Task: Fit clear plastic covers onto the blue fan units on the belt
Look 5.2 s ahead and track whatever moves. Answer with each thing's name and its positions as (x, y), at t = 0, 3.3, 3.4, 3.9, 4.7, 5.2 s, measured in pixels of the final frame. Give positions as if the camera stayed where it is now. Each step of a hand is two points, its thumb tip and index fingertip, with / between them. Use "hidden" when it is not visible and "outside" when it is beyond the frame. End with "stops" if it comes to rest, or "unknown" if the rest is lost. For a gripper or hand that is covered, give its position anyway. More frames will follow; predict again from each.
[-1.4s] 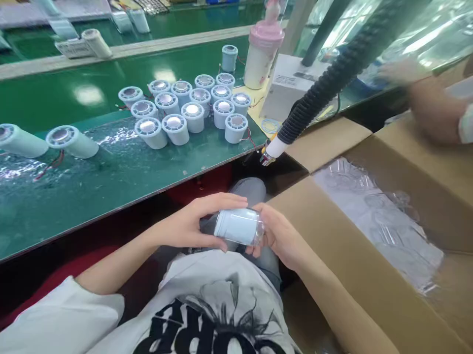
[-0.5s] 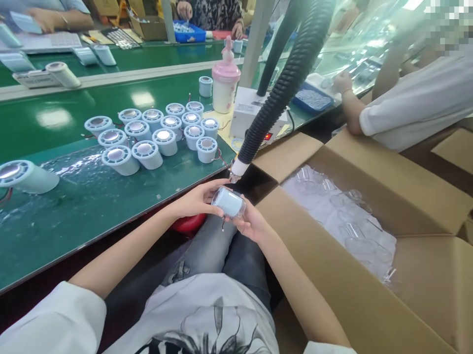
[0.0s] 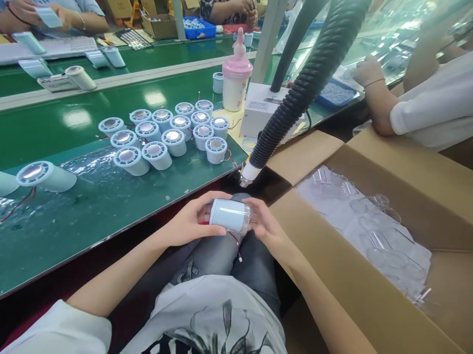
light blue fan unit: (228, 214) (167, 80) stops
clear plastic cover: (234, 216) (167, 83) stops
light blue fan unit: (157, 155) (173, 192) (176, 204) (203, 229) (208, 221) (205, 228)
clear plastic cover: hidden (339, 195) (309, 212) (227, 224) (215, 222) (214, 228)
left hand: (227, 234)/(232, 200) (179, 189)/(176, 190) (176, 192)/(188, 197) (213, 231)/(216, 222) (212, 236)/(220, 203) (201, 222)/(210, 189)
right hand: (254, 227)/(239, 202) (340, 194)/(330, 194) (317, 214)/(302, 202) (225, 238)/(225, 235) (227, 241)/(221, 218) (224, 243)/(223, 214)

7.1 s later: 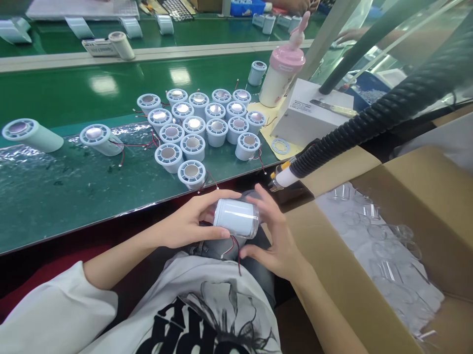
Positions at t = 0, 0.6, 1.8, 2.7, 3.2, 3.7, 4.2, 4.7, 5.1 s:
light blue fan unit: (234, 217) (242, 222) (255, 69) stops
clear plastic cover: (240, 219) (246, 224) (254, 72) stops
light blue fan unit: (192, 175) (192, 175) (188, 174) (220, 235) (221, 237) (222, 239) (235, 221) (245, 218) (266, 196)
clear plastic cover: hidden hidden (371, 218) (246, 221) (244, 226) (245, 233) (244, 224) (250, 220) (268, 199)
left hand: (231, 235)/(243, 198) (232, 241)/(246, 199) (193, 190)/(192, 166) (225, 186)/(227, 236) unknown
right hand: (242, 250)/(255, 203) (243, 238)/(240, 207) (396, 222)/(366, 203) (249, 234)/(234, 217) (248, 238)/(230, 221) (244, 249)/(239, 241) (253, 226)/(254, 237) (265, 232)/(259, 217) (264, 212)/(270, 199)

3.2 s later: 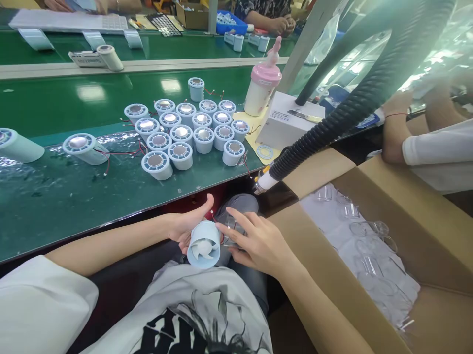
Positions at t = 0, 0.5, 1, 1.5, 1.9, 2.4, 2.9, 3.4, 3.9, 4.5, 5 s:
light blue fan unit: (207, 242) (207, 244) (221, 225) (229, 222) (251, 200) (239, 213) (233, 231) (230, 235) (233, 235) (235, 236) (237, 233)
clear plastic cover: (231, 230) (233, 238) (230, 228) (235, 224) (254, 203) (244, 216) (241, 233) (238, 237) (240, 238) (241, 238) (242, 234)
right hand: (235, 242)/(217, 226) (232, 253)/(227, 246) (239, 229)/(240, 240) (249, 235)/(244, 221) (251, 216)/(257, 203) (244, 234)/(248, 215) (245, 253)/(249, 223) (249, 242)/(245, 222) (254, 222)/(242, 228) (254, 214)/(236, 254) (243, 256)/(248, 217)

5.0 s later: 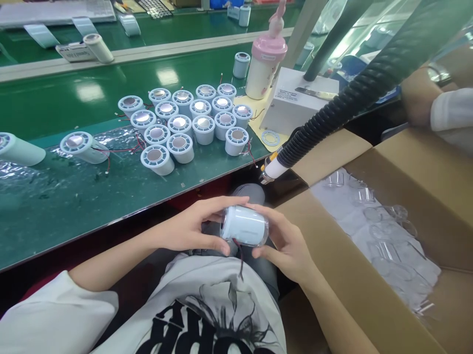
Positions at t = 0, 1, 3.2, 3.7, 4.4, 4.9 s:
light blue fan unit: (244, 226) (248, 239) (185, 63) stops
clear plastic cover: (249, 227) (253, 241) (184, 67) stops
light blue fan unit: (157, 159) (157, 159) (158, 196) (214, 216) (224, 211) (225, 222)
clear plastic cover: hidden hidden (277, 230) (238, 218) (231, 212) (233, 223)
left hand: (231, 252)/(250, 200) (229, 276)/(255, 211) (159, 189)/(171, 183) (225, 219)/(225, 208) (225, 225)/(231, 194) (220, 249)/(235, 199)
right hand: (251, 248)/(255, 209) (258, 248)/(267, 237) (293, 241)/(273, 220) (235, 230)/(233, 226) (238, 229)/(235, 210) (239, 245)/(241, 214)

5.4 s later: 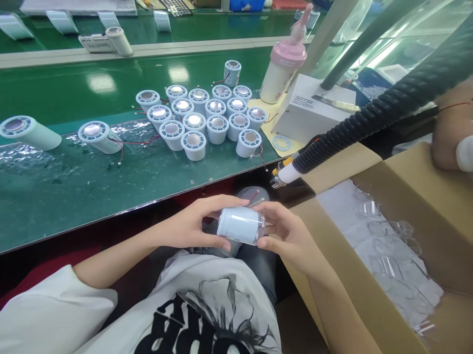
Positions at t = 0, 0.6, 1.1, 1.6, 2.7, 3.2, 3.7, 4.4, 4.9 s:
light blue fan unit: (238, 224) (236, 225) (236, 224) (239, 222) (222, 117) (214, 66) stops
clear plastic cover: (246, 226) (244, 227) (244, 226) (244, 224) (224, 120) (214, 69) stops
light blue fan unit: (194, 146) (194, 146) (194, 146) (194, 146) (194, 146) (190, 146) (197, 163) (224, 220) (232, 218)
clear plastic cover: hidden hidden hidden hidden hidden hidden (330, 234) (247, 213) (241, 220)
right hand: (254, 241)/(253, 212) (257, 212)/(249, 217) (253, 199)/(241, 239) (248, 242)/(246, 213) unknown

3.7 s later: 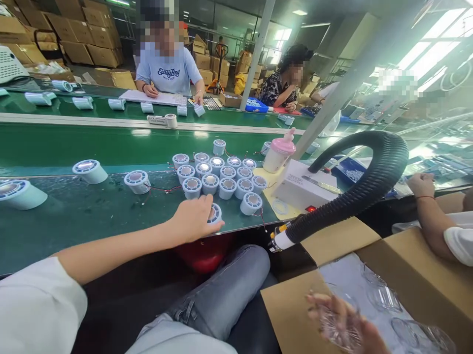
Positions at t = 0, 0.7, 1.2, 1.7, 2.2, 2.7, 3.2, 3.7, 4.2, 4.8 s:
light blue fan unit: (211, 214) (227, 277) (235, 277) (239, 275) (240, 282) (266, 255) (252, 258) (243, 286) (244, 290) (243, 290)
clear plastic cover: (338, 323) (249, 274) (242, 281) (245, 279) (247, 286) (270, 262) (260, 266) (251, 290) (251, 294) (252, 295)
left hand: (222, 220)/(210, 209) (238, 275)/(241, 274) (234, 303)/(250, 266) (234, 297)/(250, 256) (228, 309)/(251, 259) (270, 257)/(274, 237) (248, 270)/(259, 237) (230, 315)/(255, 264) (229, 320)/(256, 269) (227, 318)/(256, 267)
right hand: (338, 305)/(314, 317) (244, 287)/(240, 279) (255, 267)/(257, 288) (246, 303)/(250, 275) (252, 307)/(255, 273) (273, 276)/(277, 262) (257, 282)/(267, 260) (254, 317)/(260, 279) (265, 296)/(258, 279) (267, 276)/(253, 285)

